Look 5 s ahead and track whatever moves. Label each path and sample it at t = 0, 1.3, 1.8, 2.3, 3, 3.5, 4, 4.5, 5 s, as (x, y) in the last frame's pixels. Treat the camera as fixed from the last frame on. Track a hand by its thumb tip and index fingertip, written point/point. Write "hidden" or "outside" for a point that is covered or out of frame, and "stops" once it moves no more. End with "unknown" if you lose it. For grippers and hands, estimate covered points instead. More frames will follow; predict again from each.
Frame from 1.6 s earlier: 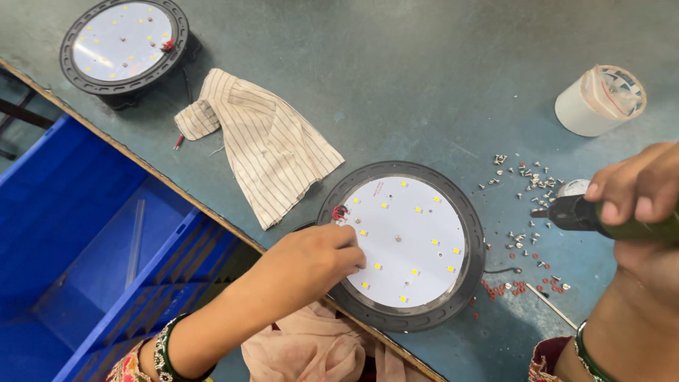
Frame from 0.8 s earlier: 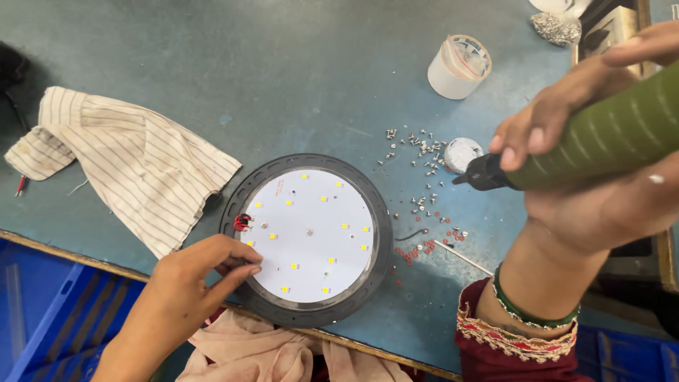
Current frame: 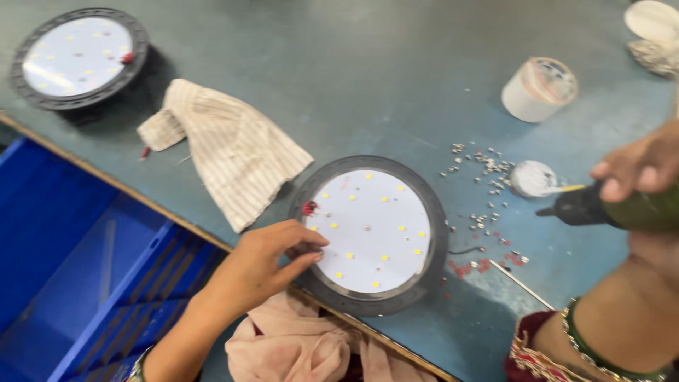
green electric screwdriver: (631, 205) hidden (589, 194) (619, 233) (613, 232) (581, 243) (528, 261) (476, 252) (471, 223)
left hand: (315, 259)/(319, 245) (340, 264)/(336, 260) (333, 263)/(333, 253) (328, 254)/(331, 250) (334, 255)/(332, 248) (344, 259)/(341, 252) (345, 261)/(347, 254) stops

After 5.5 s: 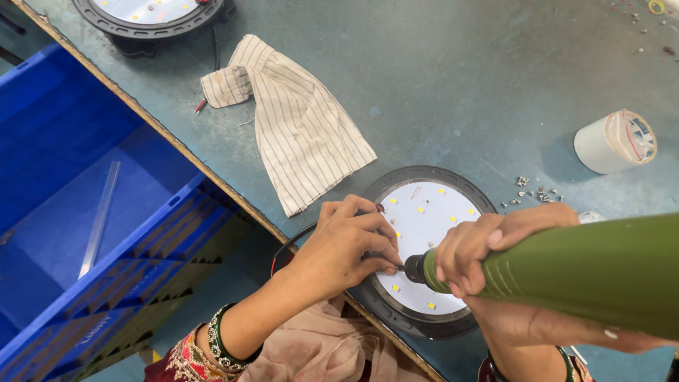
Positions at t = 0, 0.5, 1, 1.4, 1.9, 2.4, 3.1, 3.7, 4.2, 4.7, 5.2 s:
green electric screwdriver: (562, 272) (573, 277) (578, 270) (580, 259) (571, 279) (569, 277) (564, 274) (559, 266) (558, 269) (555, 266) (551, 267)
left hand: (392, 276)/(396, 265) (392, 279)/(396, 267) (391, 278)/(396, 265) (386, 291)/(400, 257) (374, 298)/(397, 246) (387, 298)/(396, 248) (392, 297)/(395, 248) stops
right hand: (654, 345)/(509, 246) (663, 344)/(505, 248) outside/(508, 246) outside/(500, 241) (672, 338)/(499, 254) (670, 345)/(504, 254) (666, 343)/(500, 251) outside/(495, 250) (670, 343)/(496, 249) (673, 338)/(499, 250) (667, 342)/(493, 248)

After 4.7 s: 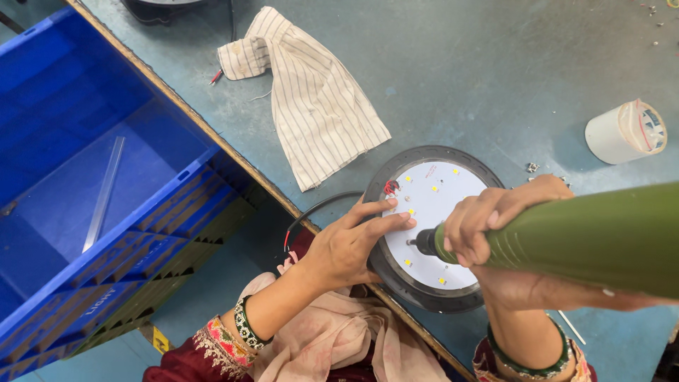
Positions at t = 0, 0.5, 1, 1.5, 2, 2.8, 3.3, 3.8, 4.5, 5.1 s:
green electric screwdriver: (564, 239) (561, 239) (556, 239) (555, 239) (550, 237) (556, 196) (572, 199) (577, 145) outside outside
round black LED light fixture: (437, 227) (437, 227) (437, 227) (437, 227) (437, 227) (437, 227) (437, 227) (437, 227) (454, 230) (443, 251)
left hand: (400, 271)/(406, 221) (399, 271)/(407, 221) (401, 271)/(407, 220) (400, 270)/(408, 219) (401, 270)/(407, 217) (398, 274)/(404, 216) (399, 271)/(402, 215) (397, 276)/(401, 219) (418, 302)/(425, 238) (460, 181)/(447, 152)
right hand: (677, 304)/(510, 224) (671, 306)/(504, 223) (677, 307)/(509, 224) outside/(510, 224) outside/(514, 218) outside/(490, 204) outside/(491, 205) (675, 166)/(491, 190) outside outside

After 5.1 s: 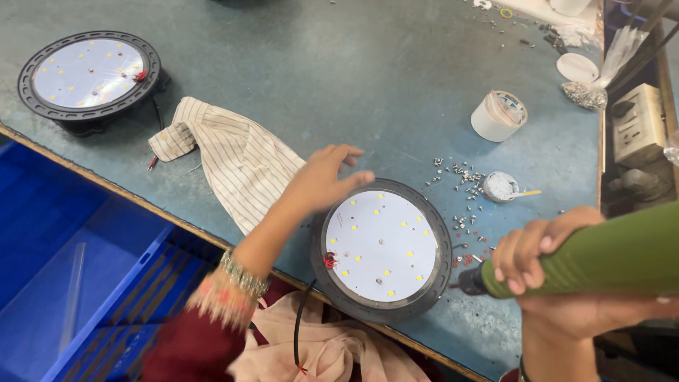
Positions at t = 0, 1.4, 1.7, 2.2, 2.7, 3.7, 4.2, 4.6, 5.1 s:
green electric screwdriver: (589, 260) (531, 306) (534, 301) (514, 302) (484, 296) (522, 347) (491, 318) (479, 313) (473, 296)
round black LED light fixture: (381, 246) (368, 258) stops
left hand: (373, 183)/(361, 162) (390, 313)/(401, 268) (390, 313)/(401, 268) (390, 314)/(397, 277) (390, 314)/(399, 267) (391, 312)/(401, 256) stops
right hand: outside/(554, 259) (579, 318)/(542, 297) (605, 334)/(536, 288) (571, 304)/(534, 287) (534, 299)/(506, 284) (575, 358)/(567, 366) (561, 320)/(556, 338) (541, 314)/(544, 333) (523, 289)/(532, 312)

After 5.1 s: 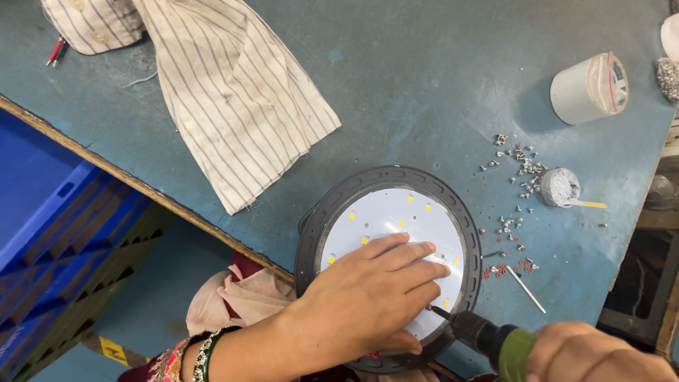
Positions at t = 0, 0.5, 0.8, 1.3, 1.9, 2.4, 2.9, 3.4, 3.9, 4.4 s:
green electric screwdriver: (520, 354) (519, 333) (534, 367) outside outside outside (654, 381) outside outside outside
round black LED light fixture: (388, 267) (388, 267) (388, 267) (388, 267) (388, 267) (388, 267) (388, 267) (388, 267) (388, 267) (380, 280)
left hand: (410, 351)/(436, 287) (408, 353)/(432, 284) (404, 353)/(429, 289) (419, 322)/(427, 267) (465, 288)/(472, 260) (459, 211)/(461, 206) (436, 257)/(438, 248) (434, 259)/(435, 251) (429, 262)/(443, 239) (431, 373)/(448, 317)
right hand: outside (632, 367)/(623, 372) outside outside/(617, 366) outside/(630, 359) outside/(629, 361) outside/(612, 349) outside/(632, 358) outside/(621, 353) outside/(629, 352)

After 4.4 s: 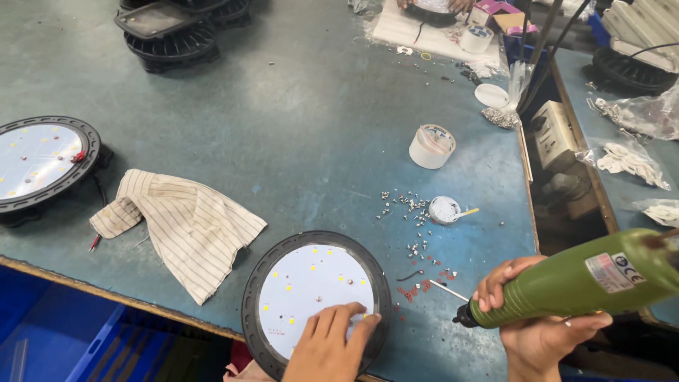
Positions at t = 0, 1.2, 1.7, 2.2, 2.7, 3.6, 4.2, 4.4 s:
green electric screwdriver: (568, 284) (577, 317) (494, 352) (448, 328) (438, 326) (404, 335) (415, 320) (419, 318)
round black LED light fixture: (316, 303) (306, 302) (317, 302) (305, 293) stops
left hand: (378, 365)/(369, 311) (274, 285)/(251, 247) (306, 268)/(305, 227) (315, 341)/(310, 336) (316, 339)/(312, 337) (317, 338)/(314, 333) stops
right hand: (618, 327)/(512, 286) (665, 365)/(527, 314) (515, 351)/(482, 344) (486, 336)/(438, 319) (468, 335)/(430, 317) (433, 327)/(404, 321) (442, 313)/(422, 303) (444, 316)/(423, 304)

